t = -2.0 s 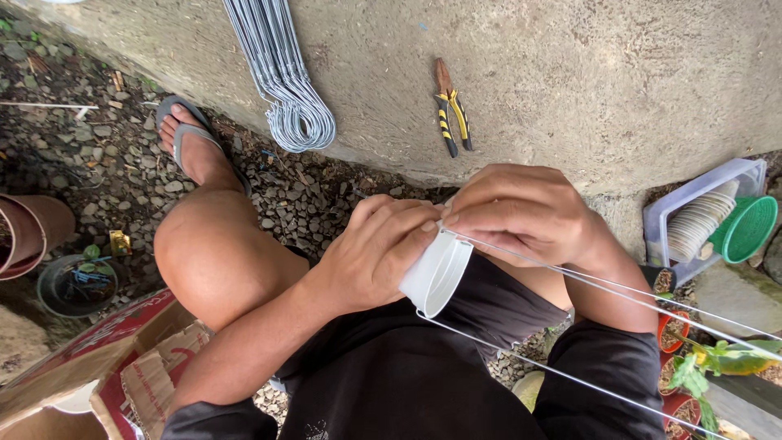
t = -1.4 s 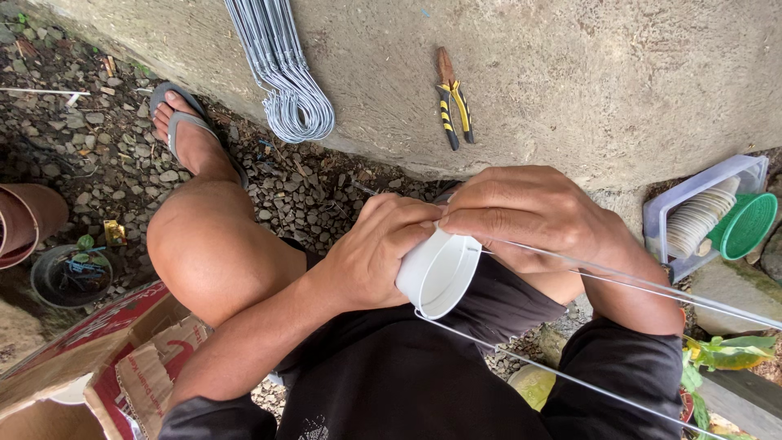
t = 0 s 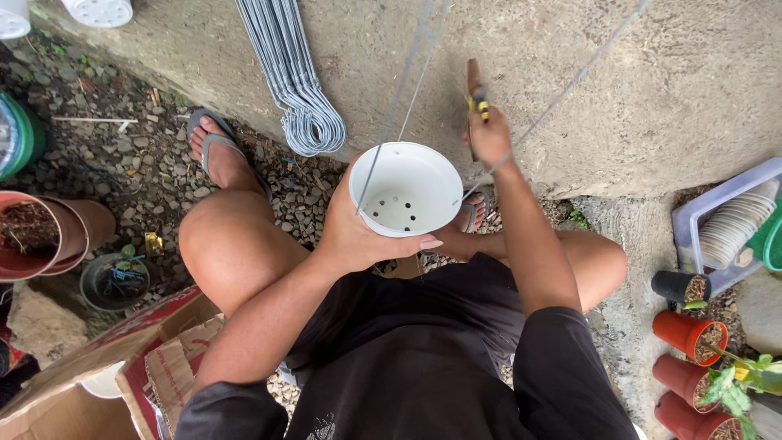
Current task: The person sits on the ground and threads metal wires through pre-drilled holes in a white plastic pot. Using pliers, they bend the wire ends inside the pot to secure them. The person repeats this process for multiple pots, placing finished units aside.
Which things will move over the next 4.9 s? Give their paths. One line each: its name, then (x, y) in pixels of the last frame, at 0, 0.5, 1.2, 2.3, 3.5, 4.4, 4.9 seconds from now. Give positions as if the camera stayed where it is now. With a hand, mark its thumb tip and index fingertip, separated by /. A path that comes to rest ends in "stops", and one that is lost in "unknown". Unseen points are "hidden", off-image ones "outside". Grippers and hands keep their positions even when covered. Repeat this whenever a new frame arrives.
white plastic pot: (406, 189) (409, 200) (414, 210) (412, 212) (410, 219) (411, 227) (416, 230)
three-strand wire hanger: (413, 67) (428, 110) (472, 138) (433, 156) (434, 159) (460, 170) (469, 170)
yellow and black pliers: (478, 98) (503, 142) (473, 158) (465, 170) (468, 173) (471, 175) (476, 179)
left hand: (427, 245)/(400, 156) (429, 253)/(401, 163) (432, 262)/(404, 171) (430, 266)/(401, 182) (427, 269)/(401, 185) (427, 272)/(401, 192) (433, 276)/(408, 192)
right hand: (461, 94)/(468, 106) (540, 161)/(517, 141) (514, 165)/(509, 139) (507, 183)/(489, 157) (498, 195)/(489, 168) (527, 204)/(499, 176) (532, 210)/(504, 176)

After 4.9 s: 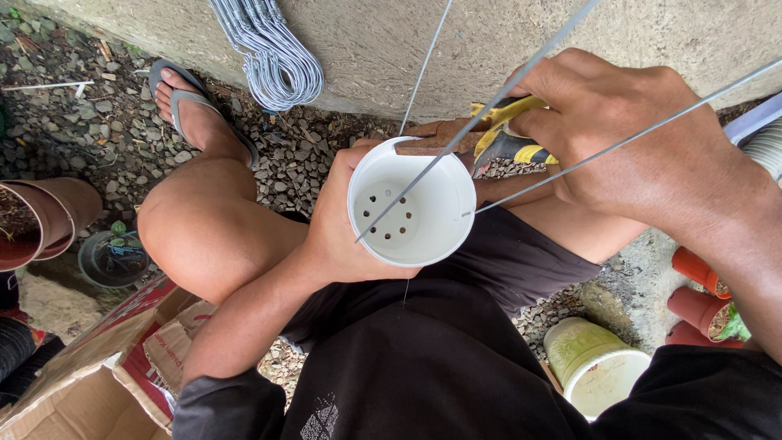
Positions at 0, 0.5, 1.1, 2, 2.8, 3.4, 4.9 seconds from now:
white plastic pot: (412, 202) (408, 192) (405, 186) (411, 193) (412, 197) (408, 189) (411, 195)
three-strand wire hanger: (479, 116) (468, 112) (428, 98) (492, 111) (510, 111) (457, 95) (517, 109)
left hand: (436, 255)/(398, 154) (441, 249)/(394, 149) (436, 245)/(387, 142) (436, 252)/(395, 145) (441, 251)/(398, 153) (440, 250)/(396, 145) (435, 259)/(385, 124)
right hand: (563, 162)/(527, 119) (565, 138)/(520, 120) (541, 122)/(528, 100) (545, 125)/(524, 104) (547, 138)/(546, 118) (561, 130)/(525, 107) (537, 111)/(529, 95)

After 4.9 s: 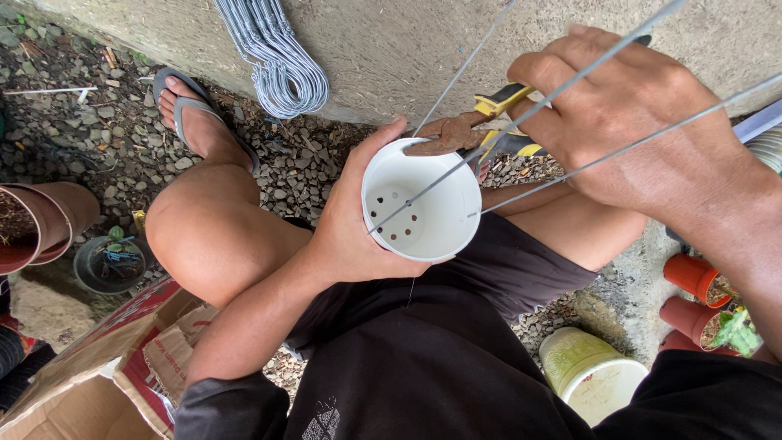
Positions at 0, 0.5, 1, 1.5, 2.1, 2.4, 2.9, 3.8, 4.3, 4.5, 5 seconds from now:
white plastic pot: (422, 199) (422, 202) (421, 202) (422, 202) (424, 205) (423, 203) (428, 198) (381, 254) (397, 232) (409, 213) (442, 166)
three-strand wire hanger: (523, 119) (554, 124) (543, 120) (512, 117) (511, 114) (519, 119) (552, 98) (252, 125) (385, 104) (498, 97) (436, 31)
yellow and black pliers: (491, 125) (491, 130) (492, 131) (494, 132) (495, 134) (491, 132) (498, 139) (497, 39) (494, 46) stops
left hand: (443, 262)/(398, 131) (442, 262)/(401, 133) (444, 261)/(403, 136) (445, 263)/(406, 134) (447, 265)/(406, 140) (443, 265)/(404, 142) (447, 263)/(411, 130) (299, 310)/(458, 239) (351, 299)/(446, 198) (380, 288)/(431, 176) (400, 216)/(382, 101)
right hand: (542, 120)/(534, 105) (553, 145)/(542, 117) (550, 141)/(560, 126) (549, 137)/(536, 117) (549, 157)/(538, 121) (548, 153)/(528, 123) (481, 164)/(476, 152) (474, 51)/(517, 42) (472, 65)/(479, 36) (501, 275)/(456, 136) (437, 246)/(507, 135)

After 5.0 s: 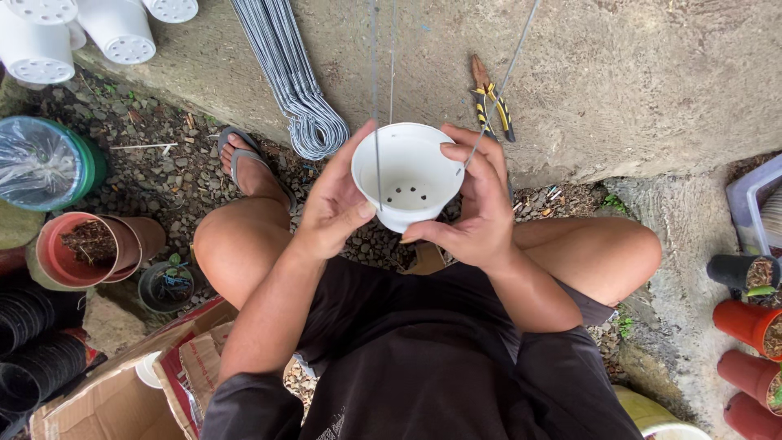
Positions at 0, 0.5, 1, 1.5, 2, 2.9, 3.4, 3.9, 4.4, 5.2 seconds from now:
white plastic pot: (407, 175) (383, 170) (381, 180) (385, 194) (384, 196) (388, 187) (377, 181) (377, 178) (383, 192) (389, 202)
three-strand wire hanger: (392, 73) (386, 76) (397, 77) (399, 84) (398, 86) (507, 109) (380, 73) (379, 75) (395, 110) (472, 131)
yellow and black pliers: (487, 97) (487, 97) (487, 97) (487, 97) (487, 97) (487, 97) (483, 91) (485, 87) (500, 126) (465, 150)
left hand: (370, 213)/(367, 131) (388, 223)/(359, 119) (382, 232)/(377, 132) (377, 261)/(389, 152) (389, 250)/(392, 163) (412, 238)/(376, 154) (397, 230)/(388, 168) (390, 215)/(392, 166) (401, 246)/(387, 166) (409, 254)/(383, 165)
right hand: (404, 241)/(450, 145) (378, 218)/(428, 151) (371, 231)/(420, 174) (376, 259)/(424, 192) (380, 253)/(424, 192) (468, 151)/(473, 112) (459, 98)/(493, 75) (477, 80)/(480, 95) (489, 144)/(475, 128) (492, 151)/(478, 122)

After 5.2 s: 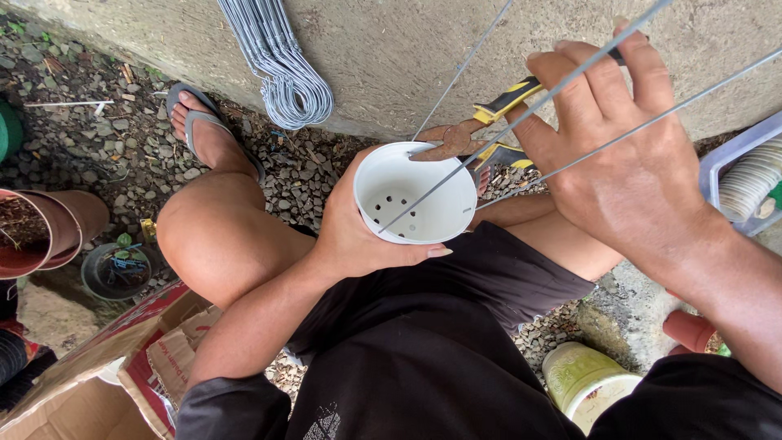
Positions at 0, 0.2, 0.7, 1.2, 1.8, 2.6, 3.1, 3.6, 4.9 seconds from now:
three-strand wire hanger: (519, 116) (501, 115) (509, 122) (495, 121) (513, 121) (515, 116) (513, 111) (504, 102) (488, 103)
yellow and black pliers: (491, 132) (491, 133) (490, 136) (490, 135) (492, 135) (490, 127) (487, 120) (486, 110) (479, 111)
left hand: (437, 251)/(409, 150) (437, 251)/(409, 151) (437, 250)/(410, 153) (434, 248)/(404, 153) (436, 249)/(403, 151) (437, 248)/(399, 148) (439, 245)/(397, 158) (444, 235)/(399, 138) (440, 233)/(396, 135)
right hand: (543, 141)/(531, 106) (535, 141)/(519, 107) (524, 153)/(517, 125) (524, 151)/(512, 114) (536, 142)/(531, 116) (539, 128)/(523, 110) (544, 118)/(536, 108) (540, 108)/(527, 96) (526, 113)/(516, 87)

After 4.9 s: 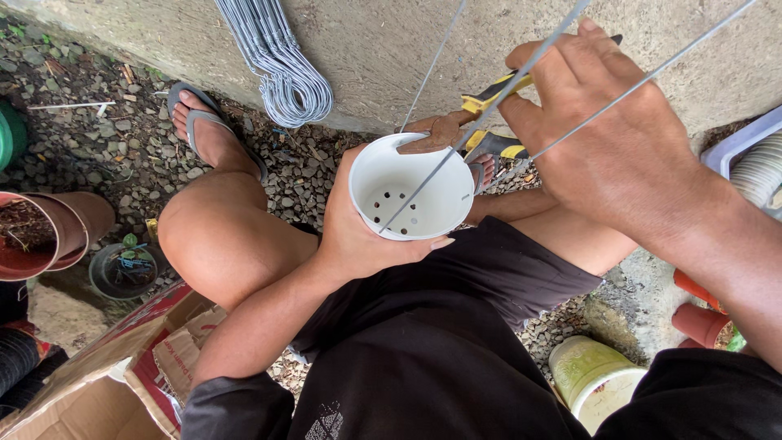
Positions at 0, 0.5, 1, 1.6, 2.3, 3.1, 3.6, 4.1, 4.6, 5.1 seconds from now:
white plastic pot: (412, 187) (409, 190) (416, 202) (425, 203) (426, 206) (427, 209) (429, 211) (425, 205) stops
three-strand wire hanger: (489, 112) (476, 117) (553, 131) (531, 123) (538, 121) (533, 119) (553, 120) (518, 119) (586, 121) (583, 118)
yellow and black pliers: (479, 122) (475, 127) (486, 137) (495, 136) (493, 132) (497, 136) stops
left hand: (441, 241)/(396, 144) (438, 247)/(394, 154) (444, 256)/(402, 163) (447, 261)/(411, 161) (441, 267)/(418, 165) (437, 272)/(412, 171) (439, 274)/(419, 176) (438, 268)/(415, 169) (446, 266)/(415, 170) (446, 262)/(413, 171)
right hand: (526, 124)/(516, 97) (522, 127)/(521, 107) (531, 139)/(536, 126) (551, 133)/(560, 131) (534, 127)/(527, 108) (547, 132)/(542, 117) (546, 151)/(549, 131) (558, 128)/(530, 115) (564, 136)/(562, 123) (554, 143)/(551, 134)

